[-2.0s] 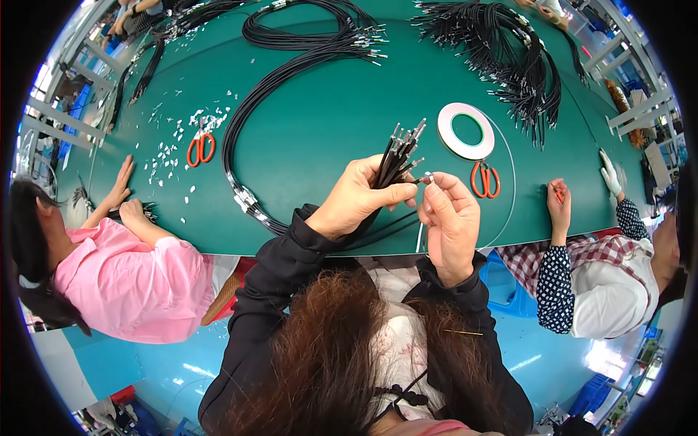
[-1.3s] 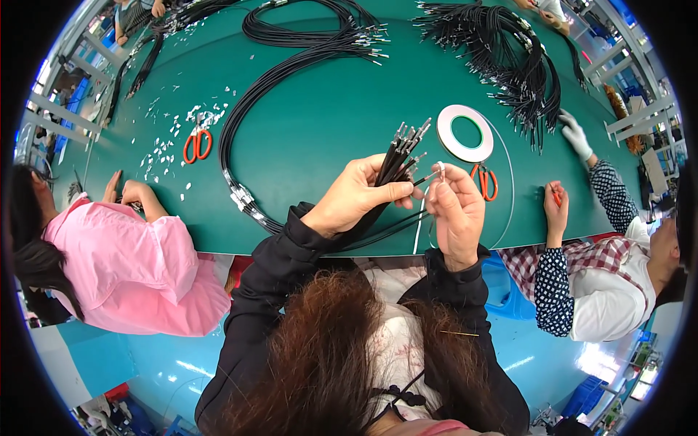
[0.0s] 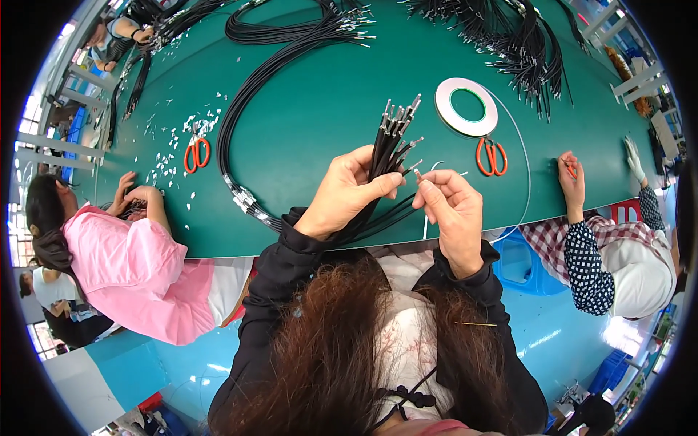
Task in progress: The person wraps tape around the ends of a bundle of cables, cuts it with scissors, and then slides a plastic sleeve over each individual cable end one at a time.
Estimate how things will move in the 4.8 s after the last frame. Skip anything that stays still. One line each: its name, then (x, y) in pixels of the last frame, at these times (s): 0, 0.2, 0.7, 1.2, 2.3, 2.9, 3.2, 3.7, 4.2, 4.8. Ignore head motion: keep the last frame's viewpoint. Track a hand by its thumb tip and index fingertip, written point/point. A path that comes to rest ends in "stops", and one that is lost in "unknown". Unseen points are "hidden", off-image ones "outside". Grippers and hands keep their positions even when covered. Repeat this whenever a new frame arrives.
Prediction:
bundle of black cables with metal tips: (386, 155) (381, 154) (381, 149) (374, 146) (359, 157) (348, 163) (349, 167) (355, 168) stops
strip of white-backed foil tape: (420, 174) (419, 173) (440, 155) (442, 170) (421, 189) (376, 196) (408, 176) (397, 194) (382, 200) (392, 191)
left hand: (399, 178)/(399, 164) (397, 179)/(397, 163) (396, 174)/(397, 157) (393, 169)/(391, 151) (377, 179)/(376, 166) (365, 183)/(362, 172) (366, 186)/(365, 172) (369, 186)/(368, 172) (374, 188)/(371, 173) (376, 187)/(373, 169)
right hand: (426, 183)/(420, 181) (428, 182)/(422, 180) (444, 170)/(440, 165) (443, 178)/(445, 172) (416, 197)/(418, 192) (394, 198)/(393, 195) (404, 192)/(405, 186) (408, 198)/(407, 192) (393, 202)/(393, 198) (404, 197)/(403, 192)

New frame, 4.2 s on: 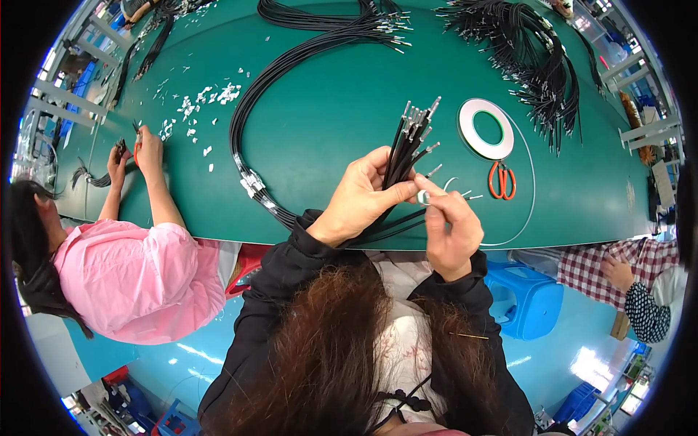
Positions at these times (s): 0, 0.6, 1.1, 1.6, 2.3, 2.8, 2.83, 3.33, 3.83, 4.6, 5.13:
bundle of black cables with metal tips: (401, 159) (402, 158) (395, 151) (404, 152) (414, 155) (416, 158) (417, 158) (413, 157) (416, 163) (422, 173) (418, 173)
strip of white-backed foil tape: (423, 197) (437, 188) (437, 200) (456, 173) (442, 178) (451, 179) (451, 179) (448, 176) (449, 177) (455, 176) (445, 178)
left hand: (416, 182)/(413, 166) (418, 181)/(416, 163) (418, 175)/(412, 167) (424, 181)/(423, 158) (429, 183)/(434, 166) (431, 185)/(435, 174) (432, 184)/(435, 175) (431, 182)/(429, 174) (433, 186)/(428, 176) (432, 194)/(429, 181) (426, 190)/(425, 178)
right hand: (433, 201)/(437, 196) (447, 196)/(448, 191) (448, 201)/(449, 195) (461, 185)/(459, 180) (448, 190)/(445, 185) (453, 193)/(453, 187) (454, 192)/(454, 187) (453, 191)/(452, 186) (449, 192)/(450, 186) (447, 188)/(449, 184) (443, 190)/(445, 186)

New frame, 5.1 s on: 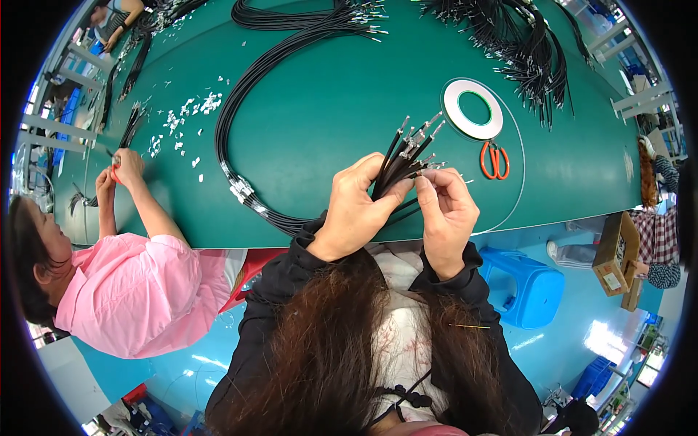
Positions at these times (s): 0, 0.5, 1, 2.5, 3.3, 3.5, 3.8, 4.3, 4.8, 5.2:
bundle of black cables with metal tips: (395, 169) (385, 157) (384, 155) (413, 164) (392, 186) (387, 192) (359, 173) (347, 148) (362, 144) (371, 144)
strip of white-backed foil tape: (422, 171) (427, 166) (422, 163) hidden hidden (415, 168) (401, 155) (407, 143) (421, 131) (403, 133)
left hand: (404, 185)/(402, 173) (403, 175)/(402, 170) (405, 174)/(404, 170) (423, 179)/(415, 156) (403, 188)/(402, 169) (404, 186)/(401, 173) (390, 165)/(381, 162) (385, 151)/(369, 148) (393, 154)/(386, 145) (397, 157)/(392, 147)
right hand: (421, 183)/(423, 179) (429, 179)/(429, 175) (426, 175)/(425, 169) (444, 145)/(438, 143) (413, 167)/(417, 165) (415, 170)/(416, 170) (409, 165)/(405, 164) (415, 157)/(409, 151) (429, 143)/(422, 139) (412, 143)/(406, 138)

